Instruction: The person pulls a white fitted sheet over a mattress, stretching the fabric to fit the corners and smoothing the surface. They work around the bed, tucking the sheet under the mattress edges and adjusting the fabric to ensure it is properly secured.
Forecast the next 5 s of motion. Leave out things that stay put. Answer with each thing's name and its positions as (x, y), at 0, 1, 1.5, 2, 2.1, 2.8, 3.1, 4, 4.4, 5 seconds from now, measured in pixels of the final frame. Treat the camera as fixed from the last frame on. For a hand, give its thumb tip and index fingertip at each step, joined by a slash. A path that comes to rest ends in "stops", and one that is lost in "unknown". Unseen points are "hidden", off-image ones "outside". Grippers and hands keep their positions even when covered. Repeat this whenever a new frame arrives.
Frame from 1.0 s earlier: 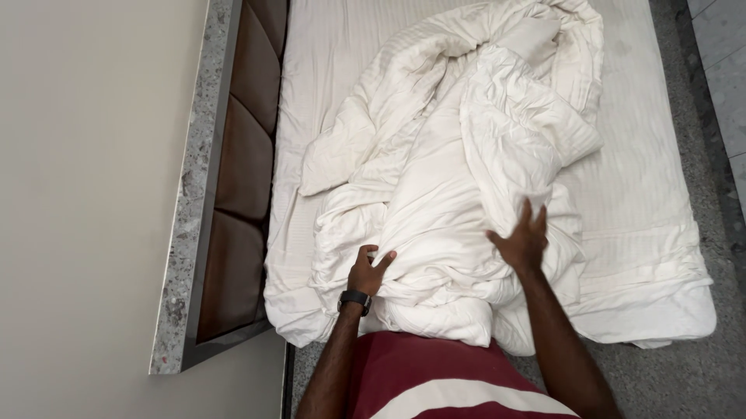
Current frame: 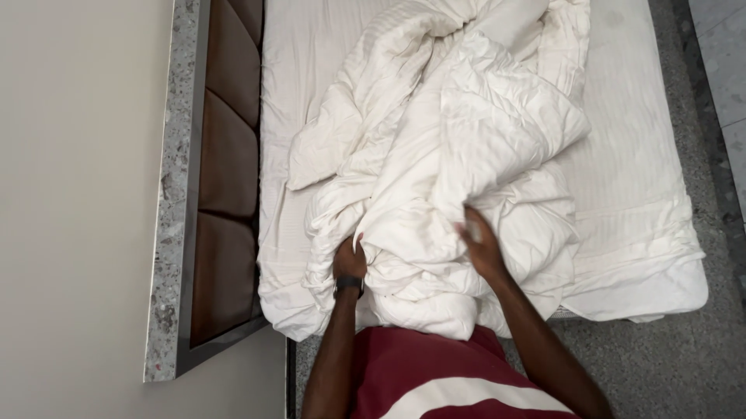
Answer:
crumpled white duvet: (441, 163) (432, 160) (418, 63) (433, 117) (433, 117) (425, 122) (422, 126) (426, 122) (428, 127) (391, 146)
left hand: (359, 238)/(357, 239) (323, 264)/(321, 260) (242, 35)/(223, 20) (358, 257)/(331, 255) (366, 266)/(343, 262) (421, 276)/(416, 262) (396, 249)/(393, 238) (358, 214)/(351, 220) (329, 225)/(329, 227) (292, 237)/(274, 237)
right hand: (456, 229)/(466, 219) (508, 186)/(502, 187) outside (467, 269)/(477, 263) (456, 278)/(468, 268) (391, 257)/(386, 243) (452, 235)/(449, 225) (469, 218)/(468, 217) (476, 230)/(472, 233) (382, 212)/(387, 190)

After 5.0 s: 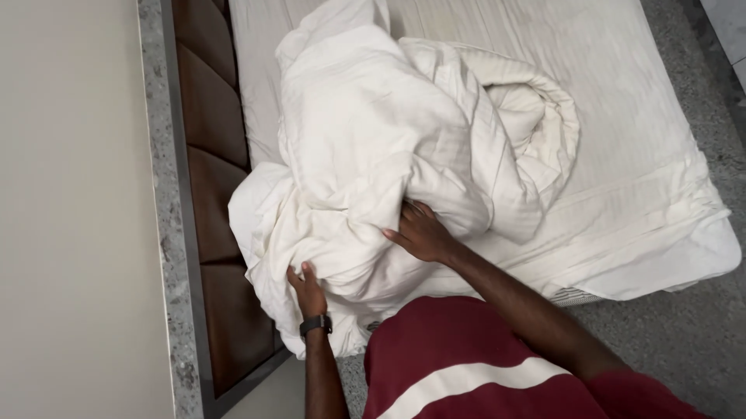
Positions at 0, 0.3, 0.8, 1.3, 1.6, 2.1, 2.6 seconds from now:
crumpled white duvet: (390, 163) (400, 172) (399, 180) (406, 187) (407, 193) (413, 191) (435, 186)
left hand: (304, 266)/(289, 266) (359, 266)/(324, 262) (368, 302)/(333, 303) (386, 301)/(373, 293) (384, 302)/(372, 294) (387, 295)/(380, 289) (366, 286)/(366, 281)
right hand: (387, 234)/(390, 210) (433, 247)/(433, 239) (493, 268)/(514, 233) (473, 290)/(485, 261) (487, 263)/(512, 240) (503, 249)/(512, 237) (603, 226)/(601, 201)

